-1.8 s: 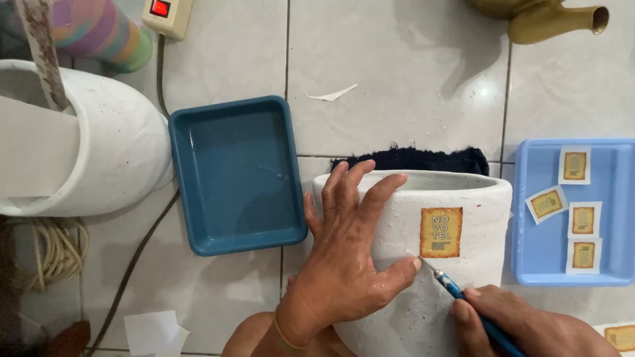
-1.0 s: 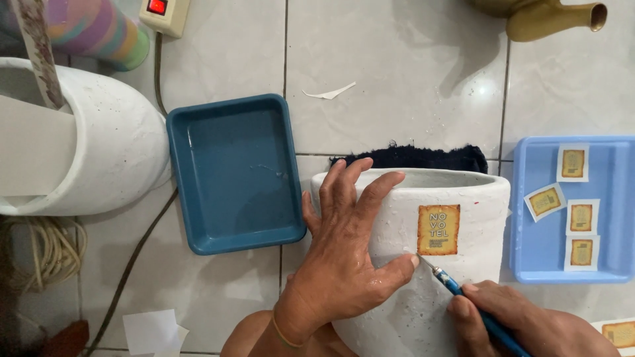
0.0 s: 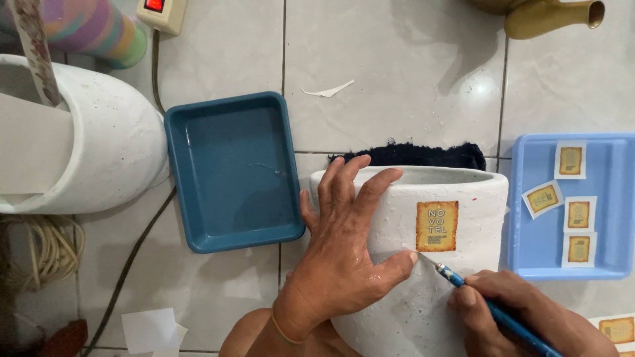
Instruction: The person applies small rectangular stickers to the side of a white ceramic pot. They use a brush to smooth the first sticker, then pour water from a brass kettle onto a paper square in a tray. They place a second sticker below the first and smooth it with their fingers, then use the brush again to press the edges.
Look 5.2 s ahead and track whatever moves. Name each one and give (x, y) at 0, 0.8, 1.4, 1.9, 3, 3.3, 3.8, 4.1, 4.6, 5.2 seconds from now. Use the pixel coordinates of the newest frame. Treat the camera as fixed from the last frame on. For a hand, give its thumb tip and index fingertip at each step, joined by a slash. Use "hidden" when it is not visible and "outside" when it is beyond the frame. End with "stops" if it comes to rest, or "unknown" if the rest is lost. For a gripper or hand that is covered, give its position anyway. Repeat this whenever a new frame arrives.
blue craft knife: (488, 305) (524, 276) (528, 274) (532, 271) (538, 265) (540, 264) (542, 264) (543, 262) (546, 259) (548, 256)
right hand: (463, 292)/(473, 284) (470, 262)/(477, 257) (475, 259)/(482, 259) (480, 256)/(486, 255) (492, 251)/(501, 256) (495, 248)/(502, 257) (500, 249)/(507, 256) (500, 248)/(509, 256) (505, 245)/(514, 257) (508, 245)/(517, 256)

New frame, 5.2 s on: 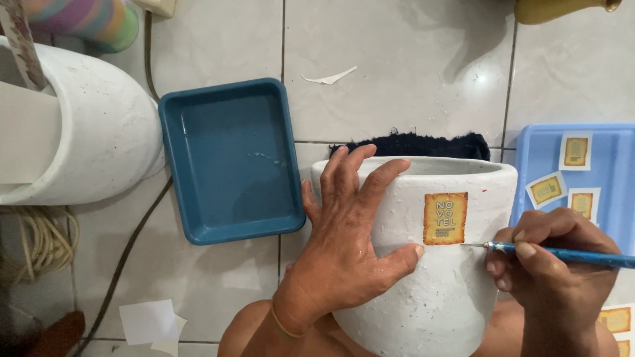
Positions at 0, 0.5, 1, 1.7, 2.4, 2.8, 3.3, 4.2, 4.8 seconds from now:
blue craft knife: (559, 254) (556, 245) (556, 243) (557, 241) (563, 268) (562, 270) (558, 286) (533, 298) (538, 308)
left hand: (416, 251)/(408, 167) (412, 251)/(404, 167) (434, 254)/(400, 169) (423, 247)/(400, 167) (422, 275)/(398, 152) (421, 276)/(397, 153) (418, 258)/(398, 154) (408, 238)/(395, 153) (409, 223)/(396, 155)
right hand: (517, 242)/(525, 254) (510, 243)/(508, 239) (510, 241)/(510, 245) (514, 239)/(511, 238) (510, 256)/(508, 247) (510, 258)/(511, 252) (494, 266)/(496, 258) (473, 271)/(476, 261) (475, 277)/(479, 267)

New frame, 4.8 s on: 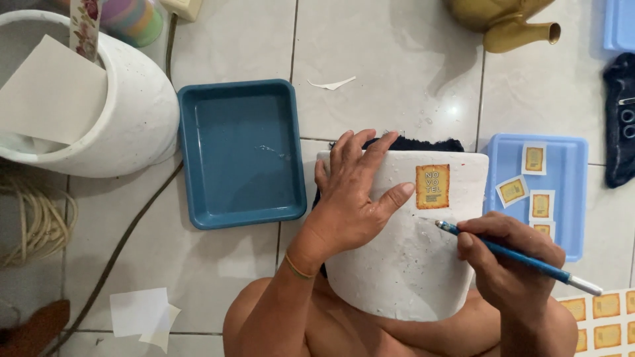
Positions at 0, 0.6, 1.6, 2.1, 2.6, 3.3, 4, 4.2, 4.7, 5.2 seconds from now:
blue craft knife: (510, 254) (572, 297) (583, 325) (579, 322) (561, 320) (506, 286) (509, 288) (502, 286) (501, 286) (517, 294)
dark teal plastic tray: (242, 154) (242, 154) (242, 154) (242, 154) (248, 153) (269, 94) (313, 61) (337, 61) (350, 57) (350, 57)
left hand: (409, 185)/(397, 136) (436, 229)/(400, 186) (282, 176)/(293, 178) (242, 160)/(246, 158) (235, 193)/(208, 190) (264, 152)/(260, 146) (274, 116)/(258, 99) (297, 114)/(274, 98) (277, 122)/(256, 119) (281, 148)/(266, 134)
right hand: (461, 234)/(463, 228) (524, 265)/(519, 264) (558, 294)/(547, 299) (554, 292)/(540, 299) (542, 300)/(537, 295) (486, 289)/(481, 273) (494, 280)/(489, 265) (489, 288)/(474, 282) (491, 283)/(479, 275) (500, 260)/(496, 250)

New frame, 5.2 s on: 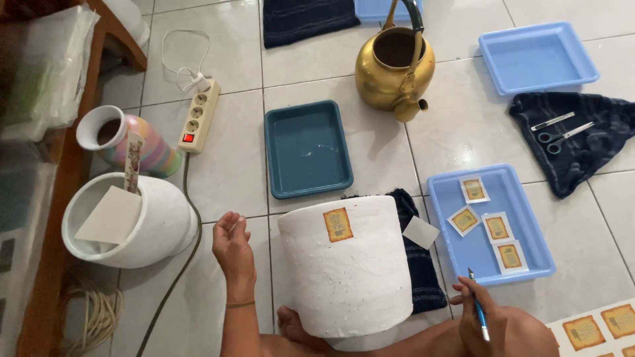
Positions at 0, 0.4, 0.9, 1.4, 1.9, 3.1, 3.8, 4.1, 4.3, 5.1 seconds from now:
blue craft knife: (479, 309) (439, 242) (421, 196) (376, 136) (462, 247) (435, 238) (436, 243) stops
small white paper square: (421, 232) (417, 231) (365, 181) (321, 138) stops
brass kettle: (394, 68) (394, 68) (394, 68) (394, 68) (394, 68) (390, 67) (392, 85) (392, 88) (388, 88) (382, 94)
left hand: (239, 220)/(233, 213) (253, 217)/(252, 213) (246, 209)/(248, 204) (249, 207)/(253, 202) (266, 201)/(263, 202) outside/(414, 4) (424, 5)/(413, 30) (416, 19)/(399, 43) (399, 21)/(387, 48) (376, 37)/(367, 62)
right hand: (455, 280)/(450, 271) (427, 232)/(432, 223) (411, 197)/(420, 195) (363, 133)/(368, 138) (451, 228)/(439, 238) (412, 243)/(421, 256) (416, 236)/(423, 244) (416, 235)/(422, 243) (411, 237)/(418, 243) (414, 234)/(419, 239)

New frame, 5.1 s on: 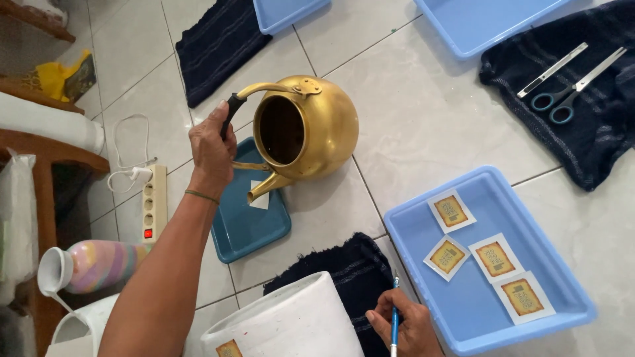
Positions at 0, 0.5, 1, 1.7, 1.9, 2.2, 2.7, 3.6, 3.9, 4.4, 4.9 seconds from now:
blue craft knife: (395, 319) (396, 318) (396, 318) (393, 317) (393, 317) (393, 317) (393, 316) (395, 314) (393, 313) (395, 311) (404, 309)
left hand: (224, 104)/(227, 138) (201, 121)/(209, 154) (220, 111)/(223, 143) (203, 124)/(212, 157) (197, 125)/(208, 157) (210, 120)/(217, 150) (200, 127)/(209, 158) (212, 117)/(217, 148) (232, 93)/(234, 132) (259, 55)/(259, 84) (189, 181)/(198, 183)

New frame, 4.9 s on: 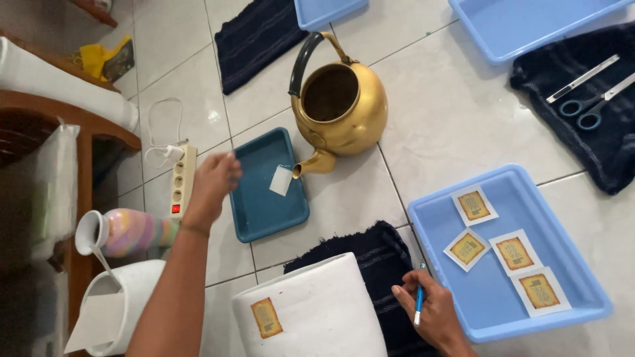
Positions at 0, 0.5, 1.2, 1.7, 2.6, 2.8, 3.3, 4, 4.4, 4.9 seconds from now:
blue craft knife: (420, 295) (426, 314) outside outside outside (438, 329) outside hidden hidden hidden
left hand: (230, 154)/(237, 158) outside outside outside outside outside outside/(236, 326) outside/(218, 326) outside/(259, 308) outside/(247, 303)
right hand: (395, 289)/(403, 287) (407, 307)/(407, 303) outside outside (425, 354)/(424, 348) (439, 333)/(436, 325) (373, 321)/(382, 274) outside/(318, 292) outside/(263, 314) outside/(260, 305)

